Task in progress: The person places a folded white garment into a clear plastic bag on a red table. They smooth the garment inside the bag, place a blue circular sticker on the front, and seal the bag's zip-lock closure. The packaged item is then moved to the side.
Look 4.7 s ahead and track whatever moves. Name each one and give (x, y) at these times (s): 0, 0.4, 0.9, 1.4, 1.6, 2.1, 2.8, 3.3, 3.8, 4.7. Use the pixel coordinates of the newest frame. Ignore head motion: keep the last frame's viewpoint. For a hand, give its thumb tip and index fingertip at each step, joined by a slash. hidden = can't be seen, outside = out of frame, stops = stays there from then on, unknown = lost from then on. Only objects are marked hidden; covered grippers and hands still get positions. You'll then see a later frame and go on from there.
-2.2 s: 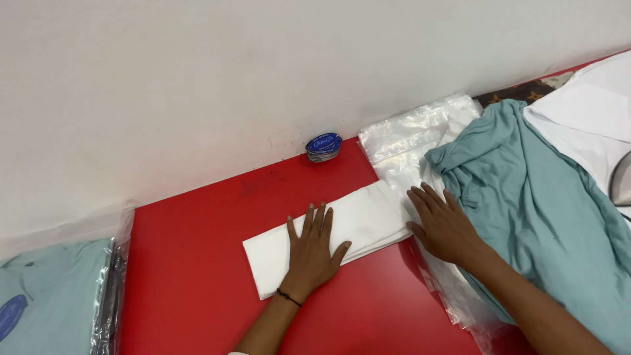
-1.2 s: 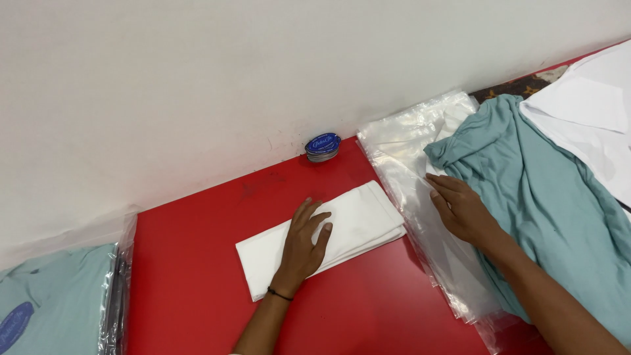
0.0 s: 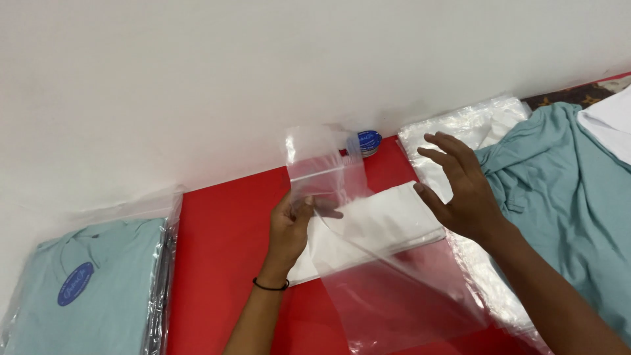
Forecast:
clear plastic zip-lock bag: (370, 251) (336, 270) (345, 234) (333, 244) (315, 252) (276, 257) (276, 285) (277, 287) (280, 278) (278, 279)
left hand: (311, 196)/(323, 190) (314, 228)/(319, 225) (283, 238)/(294, 221) (251, 249)/(238, 251) (225, 247)/(212, 223) (152, 227)/(136, 196) (317, 235)/(313, 229) (334, 240)/(327, 251) (288, 226)/(291, 240) (313, 233)/(310, 240)
right hand: (415, 182)/(419, 149) (352, 218)/(353, 137) (394, 158)/(395, 153) (417, 179)/(408, 172) (403, 200)/(396, 188) (348, 225)/(344, 212) (345, 244)/(344, 223) (335, 263)/(333, 226) (360, 212)/(361, 206) (327, 237)/(321, 225)

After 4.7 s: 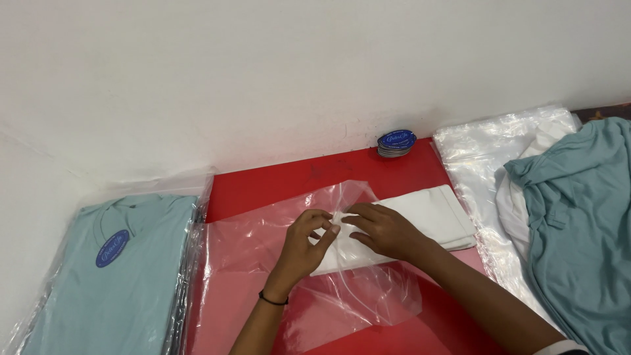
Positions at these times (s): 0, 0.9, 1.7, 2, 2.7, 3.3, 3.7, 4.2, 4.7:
folded white garment: (386, 231) (386, 231) (388, 236) (420, 242) (474, 251) (462, 227) (422, 256) (393, 253) (393, 256)
clear plastic zip-lock bag: (301, 271) (291, 270) (289, 266) (290, 266) (293, 266) (294, 267) (291, 264) (292, 262) (298, 262)
left hand: (338, 228)/(335, 234) (308, 267)/(302, 251) (302, 265)/(295, 252) (303, 266)/(296, 252) (308, 266)/(300, 250) (308, 266)/(299, 248) (304, 262)/(300, 245) (308, 265)/(299, 242) (314, 263)/(305, 236)
right hand: (351, 234)/(345, 221) (335, 243)/(330, 228) (393, 221)/(400, 205) (425, 222)/(425, 206) (402, 224)/(407, 201) (431, 184)/(417, 172) (355, 239)/(341, 228) (355, 230)/(353, 228) (425, 240)/(422, 224)

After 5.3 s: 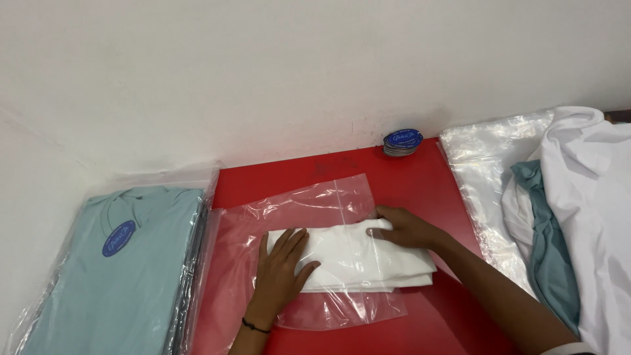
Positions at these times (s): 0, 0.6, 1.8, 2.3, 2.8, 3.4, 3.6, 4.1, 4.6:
folded white garment: (347, 258) (341, 270) (313, 277) (355, 254) (346, 256) (318, 262) (317, 261) (304, 257) (299, 258)
clear plastic zip-lock bag: (302, 262) (299, 264) (305, 265) (355, 246) (349, 244) (343, 245) (342, 244) stops
left hand: (317, 262)/(306, 235) (343, 287)/(324, 238) (348, 300)/(327, 240) (354, 310)/(337, 245) (349, 293)/(337, 247) (343, 294)/(322, 237) (325, 274)/(299, 232) (323, 270)/(301, 232) (322, 268)/(296, 231)
right hand: (370, 232)/(371, 228) (363, 253)/(359, 244) (362, 262)/(350, 241) (400, 272)/(397, 233) (375, 246)/(373, 236) (352, 256)/(346, 231) (363, 269)/(353, 232) (354, 274)/(346, 231) (357, 292)/(335, 264)

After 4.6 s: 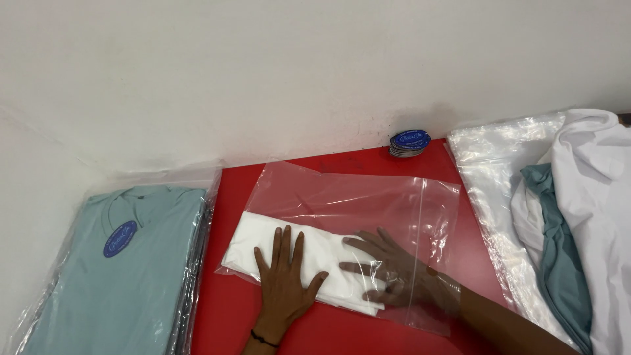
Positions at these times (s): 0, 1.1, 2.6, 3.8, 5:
left hand: (327, 271)/(301, 233) (321, 264)/(293, 232) (321, 264)/(293, 233) (319, 264)/(292, 235) (316, 263)/(294, 232)
right hand: (364, 298)/(341, 268) (370, 302)/(364, 297) (371, 303)/(363, 298) (365, 313)/(356, 296) (368, 282)/(362, 272)

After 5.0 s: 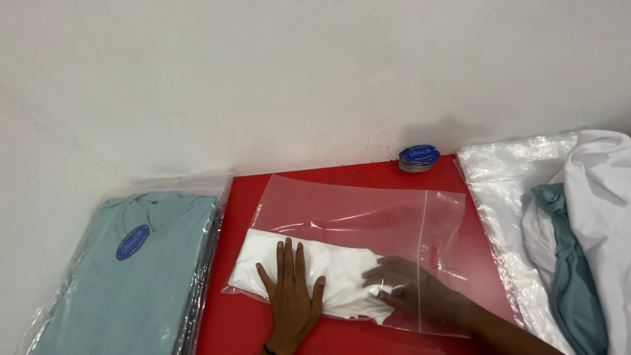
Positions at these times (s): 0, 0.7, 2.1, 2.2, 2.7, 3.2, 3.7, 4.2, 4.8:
folded white garment: (312, 276) (324, 270) (321, 269) (320, 270) (322, 261) (324, 251) (322, 258) (315, 267) (316, 265)
clear plastic zip-lock bag: (349, 254) (349, 254) (349, 254) (349, 254) (349, 252) (346, 251) (343, 260) (340, 265) (340, 265)
left hand: (322, 276)/(300, 243) (344, 282)/(304, 243) (328, 278)/(298, 248) (328, 278)/(301, 252) (322, 277)/(313, 278) (319, 279)/(315, 275) (319, 274)/(294, 250) (309, 270)/(283, 244) (300, 269)/(277, 247)
right hand: (374, 297)/(368, 286) (372, 220)/(372, 225) (341, 248)/(337, 220) (338, 248)/(332, 220) (341, 232)/(343, 225) (354, 208)/(349, 187) (339, 256)/(321, 254) (338, 273)/(304, 267) (301, 269)/(295, 229)

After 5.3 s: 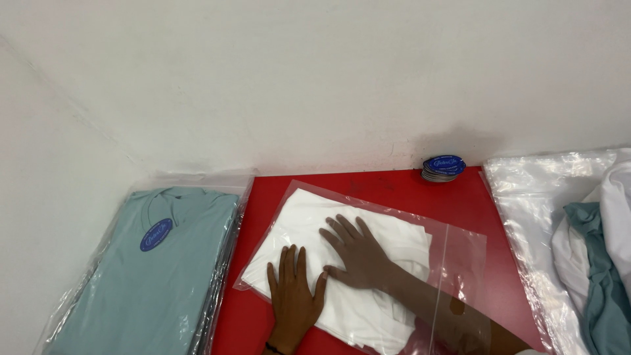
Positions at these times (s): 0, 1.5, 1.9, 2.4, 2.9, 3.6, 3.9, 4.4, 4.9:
folded white garment: (340, 269) (346, 271) (346, 270) (346, 270) (344, 268) (341, 265) (332, 265) (333, 265) (324, 257)
clear plastic zip-lock bag: (365, 274) (371, 274) (371, 274) (371, 274) (371, 274) (365, 272) (356, 271) (356, 271) (349, 259)
left hand: (325, 273)/(303, 248) (323, 273)/(312, 250) (326, 274)/(313, 252) (320, 276)/(308, 251) (320, 279)/(305, 249) (331, 279)/(316, 249) (328, 281)/(314, 250) (328, 281)/(313, 250) (319, 269)/(298, 249)
right hand: (322, 268)/(321, 230) (307, 224)/(298, 212) (307, 226)/(295, 202) (303, 229)/(301, 209) (310, 240)/(314, 208) (358, 287)/(372, 236) (354, 275)/(363, 234) (388, 314)/(392, 255) (383, 307)/(374, 248)

